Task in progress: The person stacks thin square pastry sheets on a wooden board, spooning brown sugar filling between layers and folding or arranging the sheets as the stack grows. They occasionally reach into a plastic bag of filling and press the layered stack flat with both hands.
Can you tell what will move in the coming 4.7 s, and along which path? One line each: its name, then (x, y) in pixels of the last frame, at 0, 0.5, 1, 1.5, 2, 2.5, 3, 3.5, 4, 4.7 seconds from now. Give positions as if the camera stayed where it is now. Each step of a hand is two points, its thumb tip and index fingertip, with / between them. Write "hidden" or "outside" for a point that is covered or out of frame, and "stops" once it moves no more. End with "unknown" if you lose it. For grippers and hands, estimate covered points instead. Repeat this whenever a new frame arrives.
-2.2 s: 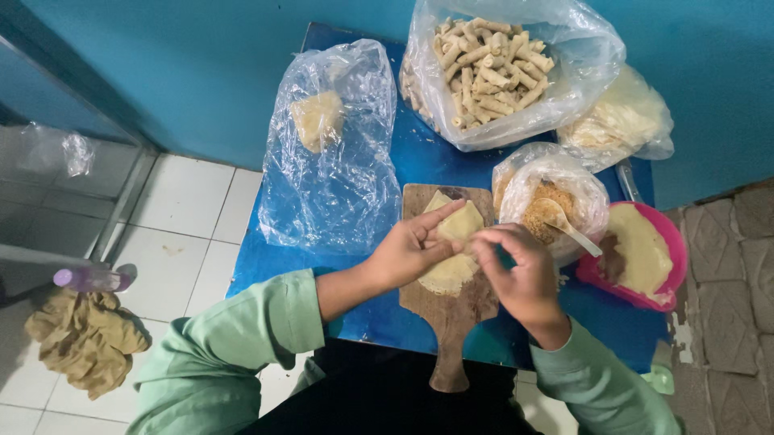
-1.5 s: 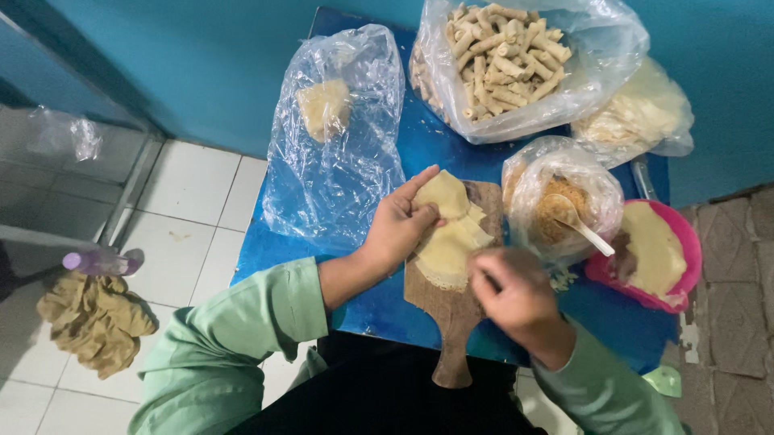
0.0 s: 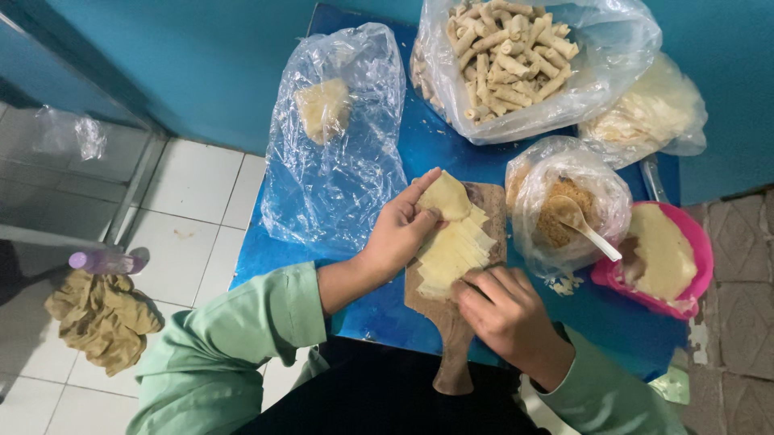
small bunch of square pastry sheets: (444, 197) (469, 219) (462, 218) (454, 215) (467, 226) (482, 253) (442, 223) (391, 280) (387, 300) (383, 299)
thin square pastry sheet: hidden hidden (474, 229) (446, 277) (449, 295) (449, 295) (449, 295) hidden hidden hidden
thin square pastry sheet: hidden hidden hidden hidden hidden (495, 253) (489, 303) (448, 301) stops
left hand: (438, 213)/(438, 169) (449, 244)/(469, 192) (456, 229)/(463, 189) (444, 219)/(454, 185) (452, 236)/(471, 202) (466, 261)/(484, 235) (431, 226)/(451, 210) (391, 274)/(390, 263) (392, 299)/(386, 289) (387, 298)/(384, 290)
right hand: (462, 300)/(457, 288) (473, 247)/(483, 227) (485, 236)/(482, 232) (468, 306)/(465, 297) (471, 296)/(481, 274) (511, 252)/(522, 247) (500, 296)/(497, 286) (458, 300)/(459, 278) (455, 304)/(464, 266) (461, 288)/(471, 286)

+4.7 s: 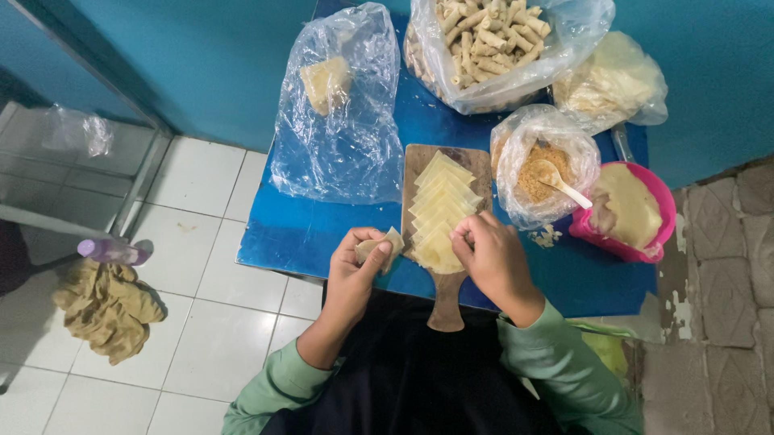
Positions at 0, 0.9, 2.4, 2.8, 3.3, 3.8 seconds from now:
left hand: (385, 246)/(382, 240) (436, 265)/(435, 258) (430, 255)/(422, 247) (429, 256)/(421, 245) (457, 310)/(449, 281) (466, 347)/(451, 322)
right hand: (451, 237)/(460, 234) (465, 260)/(469, 230) (610, 243)/(613, 235) (607, 259)/(609, 241) (622, 260)/(640, 233) (617, 264)/(608, 237)

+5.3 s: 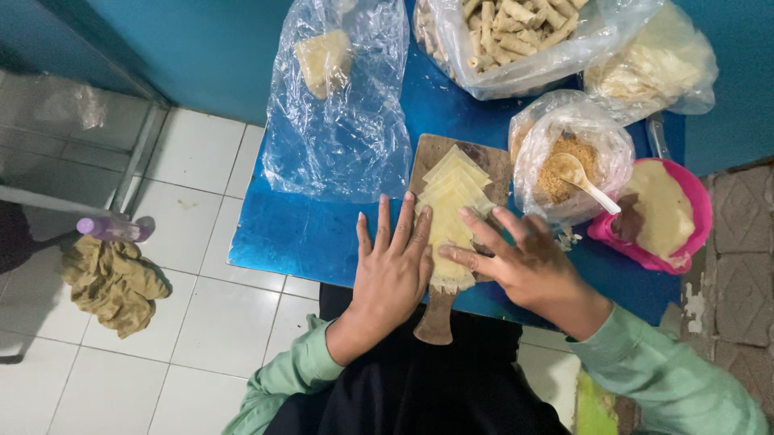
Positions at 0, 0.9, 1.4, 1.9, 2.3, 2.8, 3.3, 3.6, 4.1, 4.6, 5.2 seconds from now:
left hand: (427, 255)/(424, 209) (430, 246)/(432, 196) (431, 216)/(430, 170) (430, 218)/(427, 169) (429, 218)/(426, 168) (430, 218)/(426, 170) (430, 218)/(427, 169) (429, 218)/(426, 169) (428, 220)/(427, 170) (429, 219)/(430, 168) (432, 213)/(433, 167)
right hand: (485, 260)/(445, 251) (486, 222)/(439, 201) (507, 214)/(472, 194) (497, 171)/(448, 149) (491, 173)/(449, 148) (499, 195)/(454, 169) (494, 184)/(452, 148) (504, 186)/(466, 161) (597, 215)/(597, 185) (629, 256)/(629, 243) (579, 240)/(595, 223)

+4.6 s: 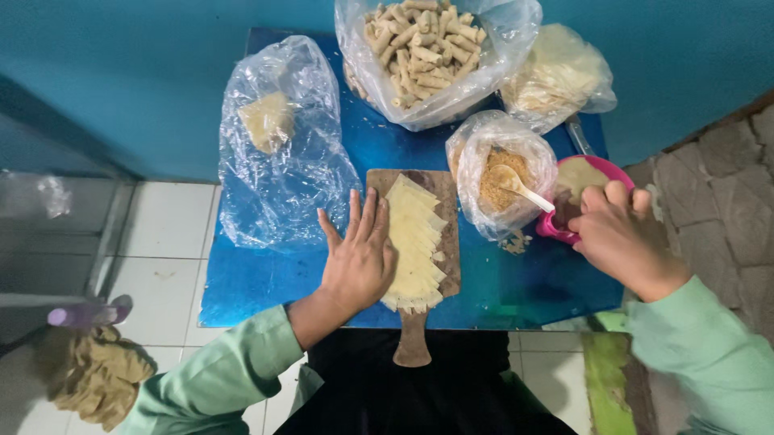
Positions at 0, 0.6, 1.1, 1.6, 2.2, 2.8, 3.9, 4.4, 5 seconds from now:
left hand: (387, 246)/(379, 200) (388, 241)/(382, 199) (386, 245)/(379, 204) (385, 245)/(376, 202) (386, 246)/(375, 202) (386, 247)/(374, 202) (387, 264)/(389, 230) (384, 263)/(374, 226) (383, 264)/(375, 225)
right hand: (578, 247)/(575, 235) (526, 241)/(534, 223) (463, 252)/(430, 238) (449, 231)/(399, 219) (439, 209)/(397, 191) (444, 193)/(426, 176) (425, 339)/(405, 289) (416, 303)/(401, 260) (417, 265)/(402, 229)

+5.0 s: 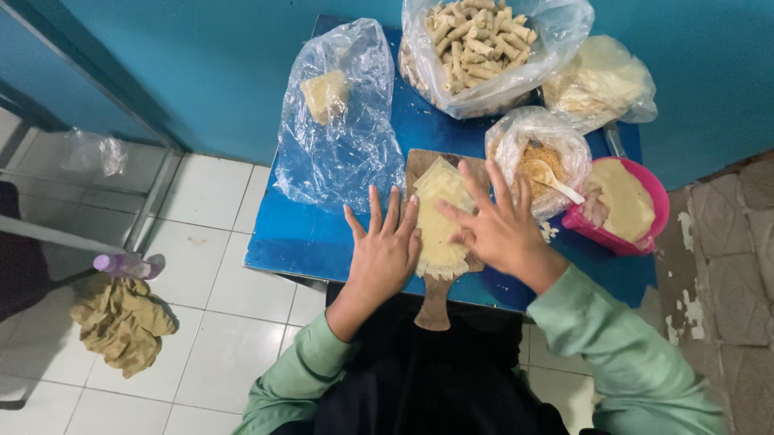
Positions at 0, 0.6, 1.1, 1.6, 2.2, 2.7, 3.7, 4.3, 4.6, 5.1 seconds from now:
white plastic spoon: (558, 185) (558, 185) (558, 185) (558, 185) (558, 185) (558, 185) (548, 154) (565, 154) (572, 157) (571, 166)
left hand: (415, 234)/(412, 198) (417, 232)/(414, 198) (415, 232)/(412, 197) (415, 232)/(412, 198) (415, 234)/(411, 198) (415, 233)/(411, 198) (499, 135)/(492, 132) (531, 125)/(524, 123) (510, 146)/(508, 123) (419, 236)/(423, 216)
right hand: (446, 239)/(436, 205) (455, 201)/(459, 175) (484, 276)/(439, 256) (466, 261)/(459, 262) (483, 273)/(461, 238) (555, 232)/(552, 219) (557, 147)/(544, 137) (572, 161)/(568, 154) (584, 154)/(581, 150) (603, 153)/(589, 152)

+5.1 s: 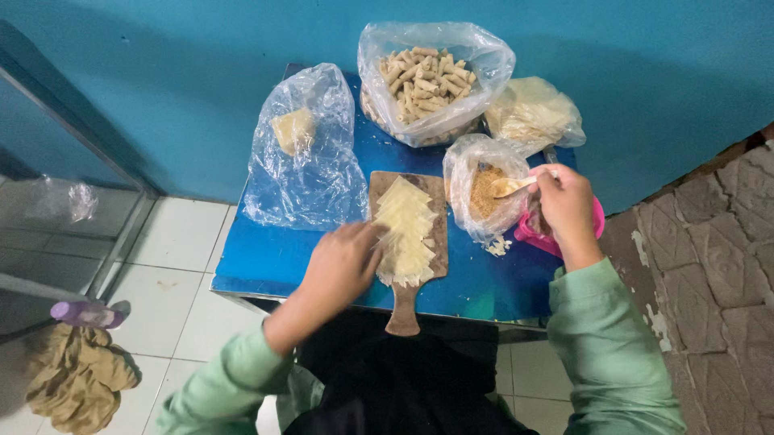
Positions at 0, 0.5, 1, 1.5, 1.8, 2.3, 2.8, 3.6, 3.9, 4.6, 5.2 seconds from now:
white plastic spoon: (516, 184) (522, 184) (450, 240) (427, 242) (421, 244) (496, 212) (502, 202) stops
thin square pastry sheet: (405, 266) (405, 266) (405, 266) (405, 266) (405, 253) (405, 252) (413, 250) (411, 252) (412, 249) (405, 258) (407, 249)
left hand: (379, 249)/(382, 230) (404, 339)/(401, 318) (385, 265)/(374, 265) (391, 256)/(381, 255) (391, 253)/(382, 244) (393, 251)/(391, 229) (402, 252)/(405, 224) (402, 256)/(403, 223) (401, 255)/(403, 227) (394, 268)/(404, 249) (402, 252)/(399, 249)
right hand: (541, 171)/(529, 170) (552, 174)/(542, 175) (480, 233)/(470, 231) (454, 247)/(450, 241) (450, 251)/(443, 245) (516, 224)/(511, 215) (449, 244)/(452, 235) (423, 259)/(427, 253) (429, 249)/(432, 241) (418, 264)/(414, 253) (415, 253)/(419, 250)

